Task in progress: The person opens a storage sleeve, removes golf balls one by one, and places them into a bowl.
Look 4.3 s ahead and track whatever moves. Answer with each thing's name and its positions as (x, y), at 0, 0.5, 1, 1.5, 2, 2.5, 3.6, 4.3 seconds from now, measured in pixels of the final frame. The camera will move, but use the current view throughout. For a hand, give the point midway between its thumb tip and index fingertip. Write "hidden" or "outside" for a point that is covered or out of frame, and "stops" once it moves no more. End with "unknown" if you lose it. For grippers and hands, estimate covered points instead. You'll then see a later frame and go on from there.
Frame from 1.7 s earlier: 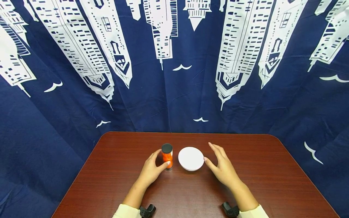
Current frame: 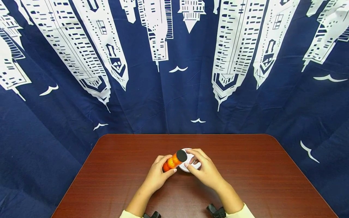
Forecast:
black round cap: (182, 156) (186, 160) (186, 164) (187, 163) (188, 163) (189, 160) (208, 154) (211, 162)
orange golf ball: (177, 159) (180, 163) (180, 165) (181, 166) (181, 165) (181, 162) (171, 154) (171, 154)
left hand: (178, 163) (179, 166) (180, 168) (180, 169) (180, 169) (181, 167) (174, 161) (174, 161)
right hand: (189, 158) (186, 159) (187, 163) (188, 162) (188, 162) (190, 159) (209, 153) (212, 161)

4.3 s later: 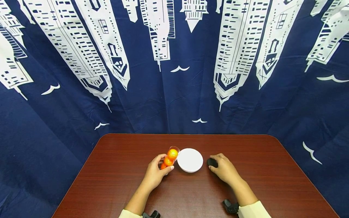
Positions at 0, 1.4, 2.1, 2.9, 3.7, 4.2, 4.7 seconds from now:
orange golf ball: (172, 154) (173, 153) (176, 155) (182, 159) (186, 162) (190, 163) (191, 163)
orange golf ball: (168, 161) (168, 160) (168, 159) (172, 160) (176, 160) (179, 161) (178, 161)
orange golf ball: (164, 166) (163, 165) (162, 162) (166, 160) (166, 158) (169, 159) (169, 160)
right hand: (214, 162) (213, 157) (204, 154) (195, 159) (193, 162) stops

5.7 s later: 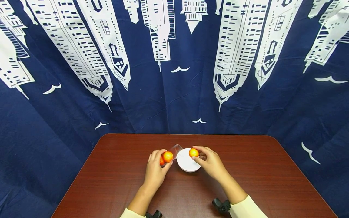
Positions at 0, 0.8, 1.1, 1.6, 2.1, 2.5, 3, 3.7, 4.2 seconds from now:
orange golf ball: (194, 153) (187, 157) (186, 159) (187, 160) (187, 160) (192, 164) stops
right hand: (196, 153) (190, 158) (190, 160) (190, 161) (190, 160) (189, 155) (192, 151) (194, 154) (191, 158)

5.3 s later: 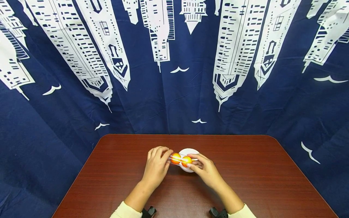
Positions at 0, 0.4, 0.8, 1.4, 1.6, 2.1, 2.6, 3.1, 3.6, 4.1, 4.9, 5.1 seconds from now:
orange golf ball: (187, 161) (187, 160) (188, 158) (190, 154) (189, 155) (185, 159) (184, 162) stops
orange golf ball: (176, 159) (176, 159) (172, 158) (161, 159) (161, 160) (163, 161) (163, 162) (163, 162) (164, 162) (162, 161) (163, 157) (163, 156)
right hand: (191, 161) (191, 160) (193, 158) (194, 155) (192, 155) (188, 159) (187, 162) (187, 162) (188, 160) (191, 154) (194, 155) (194, 157)

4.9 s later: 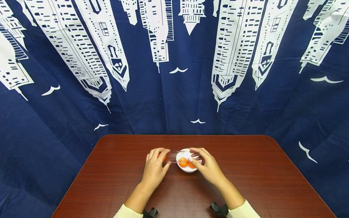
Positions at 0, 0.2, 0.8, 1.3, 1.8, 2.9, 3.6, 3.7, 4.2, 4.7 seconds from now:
clear plastic storage sleeve: (172, 157) (173, 157) (173, 157) (174, 157) (174, 157) (165, 156) (164, 160) stops
orange golf ball: (162, 157) (162, 156) (163, 155) (179, 158) (188, 160) (189, 159) (187, 163) stops
left hand: (174, 157) (175, 157) (174, 156) (174, 156) (175, 157) (170, 159) (169, 161) stops
right hand: (193, 155) (193, 157) (191, 158) (192, 159) (192, 159) (192, 160) (189, 164) stops

